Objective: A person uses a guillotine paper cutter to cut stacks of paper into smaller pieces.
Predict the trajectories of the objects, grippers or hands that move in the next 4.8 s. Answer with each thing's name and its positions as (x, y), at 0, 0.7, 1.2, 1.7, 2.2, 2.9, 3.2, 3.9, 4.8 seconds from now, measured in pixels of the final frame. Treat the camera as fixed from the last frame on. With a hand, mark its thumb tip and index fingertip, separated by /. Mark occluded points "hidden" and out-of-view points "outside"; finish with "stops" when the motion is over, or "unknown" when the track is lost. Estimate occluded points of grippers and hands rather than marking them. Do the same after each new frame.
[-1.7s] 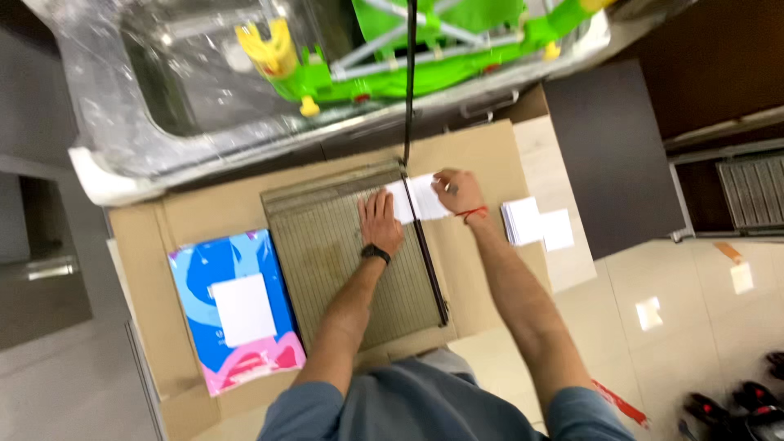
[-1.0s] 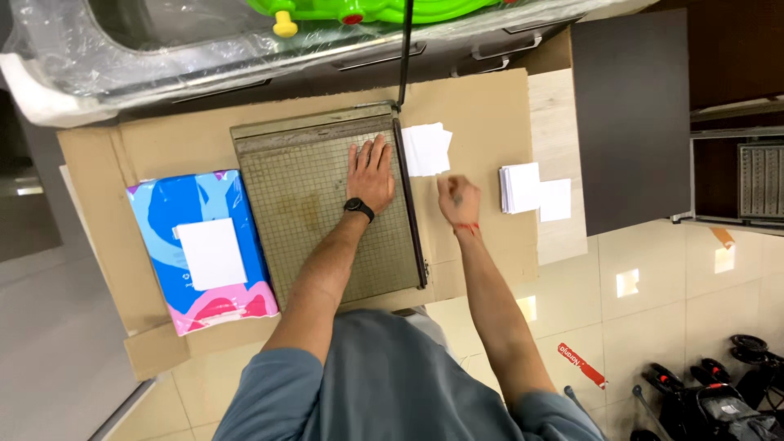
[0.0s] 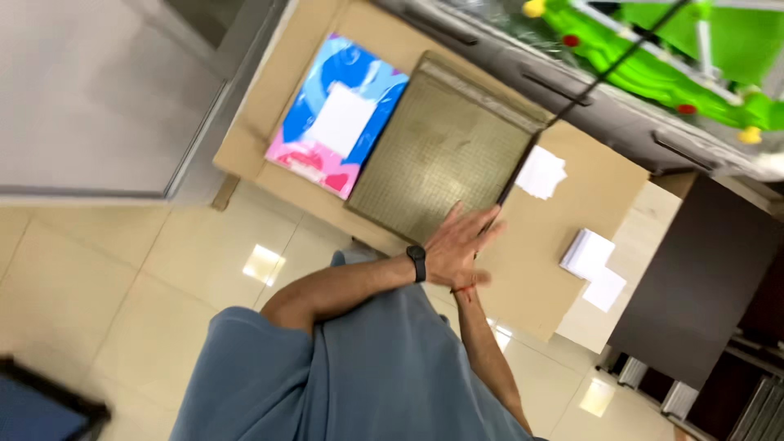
thin bunch of white paper sheets: (342, 119) (342, 119) (342, 119) (343, 119) (347, 119) (341, 111) (341, 109) (358, 124) (414, 199)
left hand: (495, 283)/(510, 221) (330, 194)/(318, 211) (294, 189)/(293, 188) (297, 182)/(298, 180) (301, 180)/(301, 176) (293, 180)/(293, 181) (292, 179)/(290, 180) (331, 145)/(319, 101) (402, 190)/(411, 185)
right hand: (414, 247)/(427, 233) (331, 198)/(338, 190) (336, 157)/(342, 131) (336, 152)/(340, 149) (329, 155)/(338, 130) (323, 146)/(336, 125) (323, 147)/(336, 125) (378, 146)/(384, 145) (428, 212)/(433, 203)

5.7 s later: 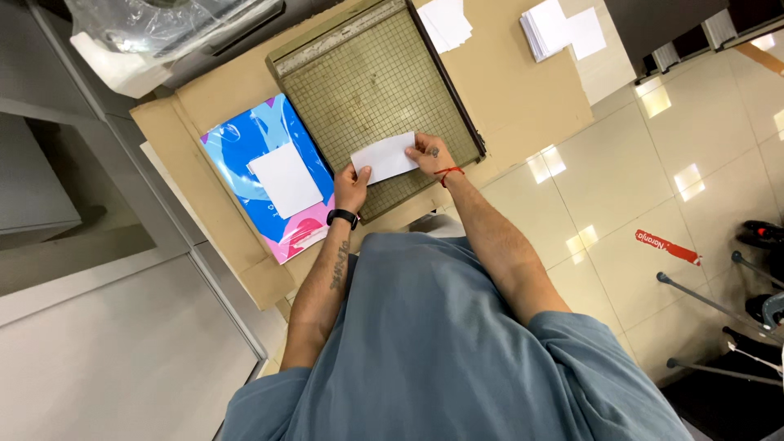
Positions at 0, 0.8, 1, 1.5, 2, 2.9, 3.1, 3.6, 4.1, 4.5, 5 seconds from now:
thin bunch of white paper sheets: (385, 158) (417, 117) (429, 100) (424, 25) (423, 28) (419, 30) (418, 30) (419, 33) (407, 18) (405, 12) (401, 28)
left hand: (368, 164)/(368, 166) (405, 130)/(414, 144) (420, 110)/(419, 126) (414, 51)/(398, 32) (411, 51)/(395, 33) (408, 53)/(392, 33) (407, 54)/(391, 34) (413, 57)/(402, 30) (407, 35)/(393, 13) (404, 26)/(395, 2) (407, 37)/(395, 14)
right hand: (404, 149)/(406, 147) (453, 105)/(455, 111) (450, 103)/(451, 105) (451, 34)/(461, 34) (433, 46)/(444, 52) (429, 47)/(440, 54) (429, 47)/(438, 54) (440, 67)/(443, 75) outside outside outside

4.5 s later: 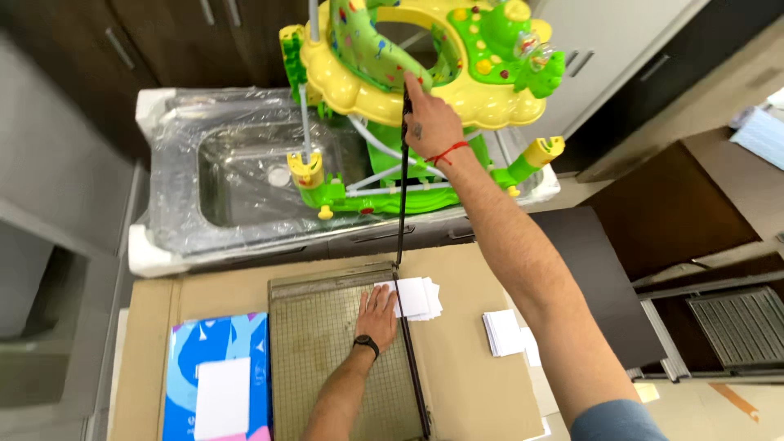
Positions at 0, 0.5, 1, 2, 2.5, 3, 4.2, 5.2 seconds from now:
black guillotine blade arm: (404, 172) (408, 286) (423, 371) (426, 364) (432, 252) (398, 166) (396, 287) (396, 287)
loose pile of cut white paper: (430, 299) (430, 299) (430, 299) (430, 299) (430, 299) (430, 299) (425, 307) outside
left hand: (398, 308)/(397, 287) (399, 314)/(396, 293) (403, 322)/(399, 301) (402, 320)/(400, 298) (400, 313)/(397, 291) (397, 305)/(394, 282) (408, 327)/(397, 308) outside
right hand: (410, 118)/(406, 75) (400, 267)/(413, 271) outside outside (457, 245)/(480, 238) (412, 125)/(414, 73) (438, 323)/(448, 328) outside

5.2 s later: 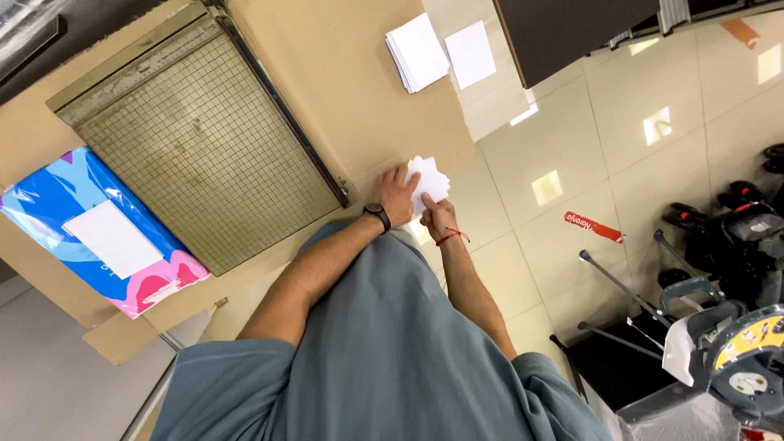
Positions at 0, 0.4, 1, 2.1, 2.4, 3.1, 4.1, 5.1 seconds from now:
loose pile of cut white paper: (426, 183) (409, 190) (197, 225) (209, 215) (204, 211) (203, 204) (211, 198) (205, 193)
left hand: (410, 201)/(420, 173) (399, 194)/(386, 178) (200, 224)/(192, 212) (193, 211)/(205, 198) (184, 204)/(197, 197) (189, 197)/(203, 185) (211, 196)/(211, 185) (205, 194)/(208, 182)
right hand: (422, 191)/(423, 196) (418, 194)/(420, 189) (219, 213)/(205, 198) (226, 179)/(230, 179) (236, 197)/(223, 183) (222, 186)/(221, 174) (232, 186)/(220, 181) (228, 181)/(219, 181)

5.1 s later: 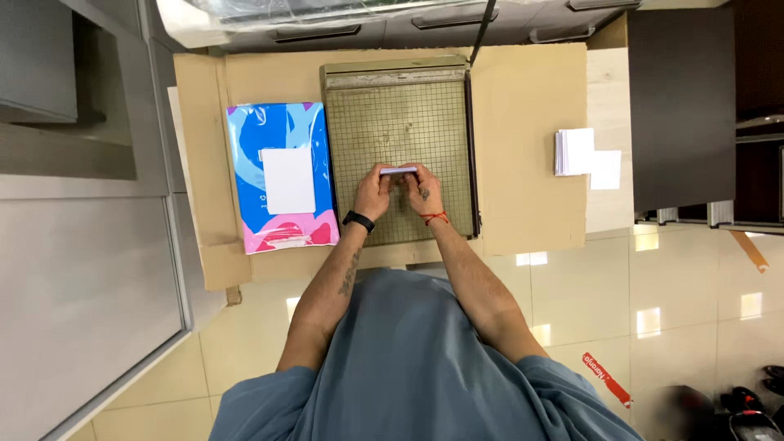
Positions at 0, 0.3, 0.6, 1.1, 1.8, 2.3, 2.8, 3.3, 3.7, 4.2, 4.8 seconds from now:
loose pile of cut white paper: (398, 170) (398, 172) (445, 180) (560, 167) hidden hidden hidden hidden hidden hidden hidden
thick stack of cut white paper: (575, 152) (575, 152) (575, 152) (575, 152) (574, 148) (592, 234) (566, 232) (411, 181) (398, 179) stops
left hand: (386, 174)/(391, 166) (391, 175)/(387, 172) (438, 180)/(429, 187) (557, 169)/(544, 174) (574, 160)/(570, 125) (586, 240)/(590, 210) (559, 243)/(551, 221) (401, 190)/(395, 167) (382, 196)/(382, 169) (383, 190)/(384, 164) (385, 188)/(386, 166)
right hand: (406, 172)/(401, 170) (407, 178)/(409, 173) (453, 183)/(458, 180) (569, 170)/(575, 167) (604, 192)/(609, 202) (595, 237)/(580, 234) (558, 245)/(568, 225) (410, 194)/(413, 165) (408, 183)/(405, 163) (406, 185)/(409, 158) (411, 187)/(410, 165)

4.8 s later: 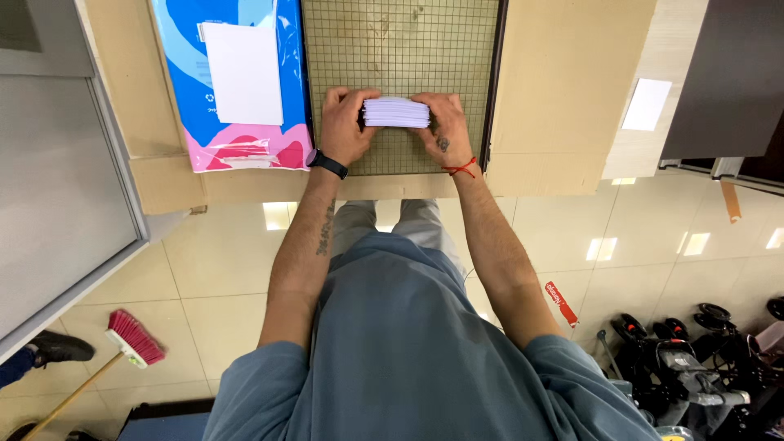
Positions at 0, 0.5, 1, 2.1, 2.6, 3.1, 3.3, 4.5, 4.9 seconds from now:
thick stack of cut white paper: (396, 113) (403, 108) (403, 108) (405, 99) (405, 97) (407, 98) (406, 97) (392, 85) (394, 96)
left hand: (374, 121)/(378, 93) (405, 128)/(380, 59) (387, 110)/(391, 84) (400, 88)/(395, 71) (392, 82)/(395, 69) (391, 78)/(401, 80) (394, 78)/(402, 77) (399, 101)/(391, 74) (375, 111)/(328, 57)
right hand: (406, 124)/(409, 97) (409, 120)/(408, 97) (403, 111)/(399, 88) (412, 100)/(409, 77) (415, 81)/(403, 74) (417, 80)/(403, 79) (419, 77)/(404, 79) (398, 111)/(413, 81) (395, 110)/(403, 84)

